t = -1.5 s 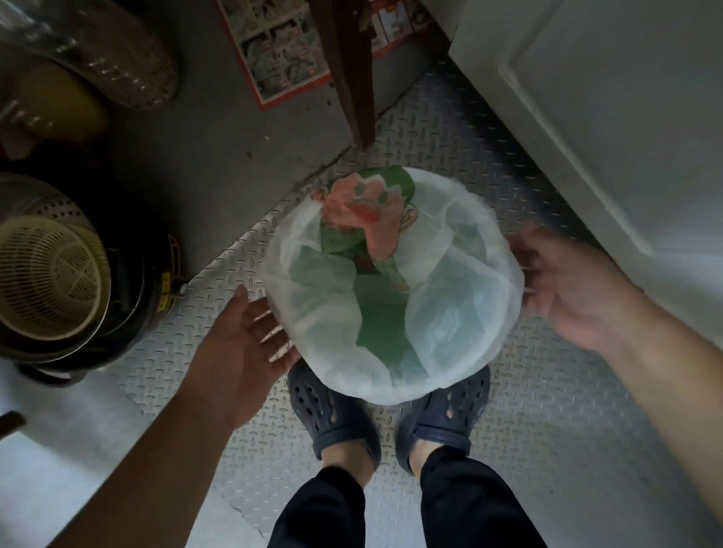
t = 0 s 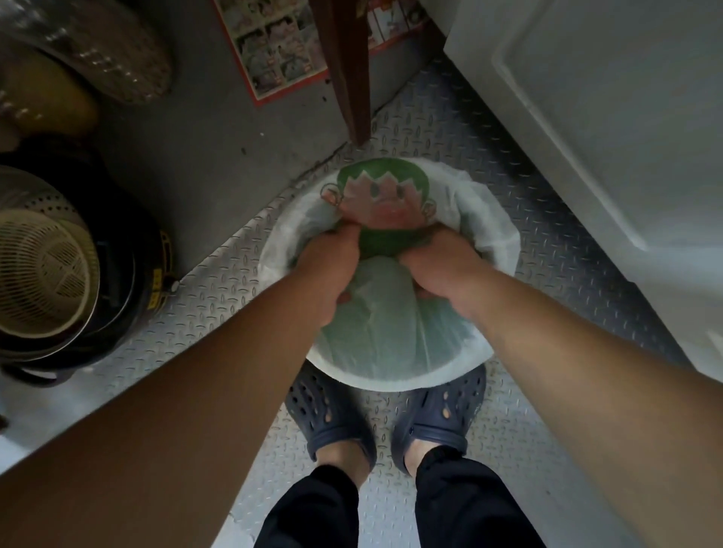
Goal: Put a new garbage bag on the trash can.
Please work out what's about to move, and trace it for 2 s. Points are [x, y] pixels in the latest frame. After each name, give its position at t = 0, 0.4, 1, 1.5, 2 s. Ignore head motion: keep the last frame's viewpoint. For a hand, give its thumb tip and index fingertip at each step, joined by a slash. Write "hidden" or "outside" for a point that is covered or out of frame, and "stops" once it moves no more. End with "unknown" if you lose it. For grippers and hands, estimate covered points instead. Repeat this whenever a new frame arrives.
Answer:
left hand: [354, 218]/[362, 241] [366, 268]/[367, 280] [399, 350]/[390, 346] [371, 253]/[382, 253] [372, 252]/[381, 265]
right hand: [399, 251]/[395, 259] [400, 267]/[395, 269] [362, 247]/[365, 225] [404, 256]/[399, 259] [393, 279]/[389, 284]

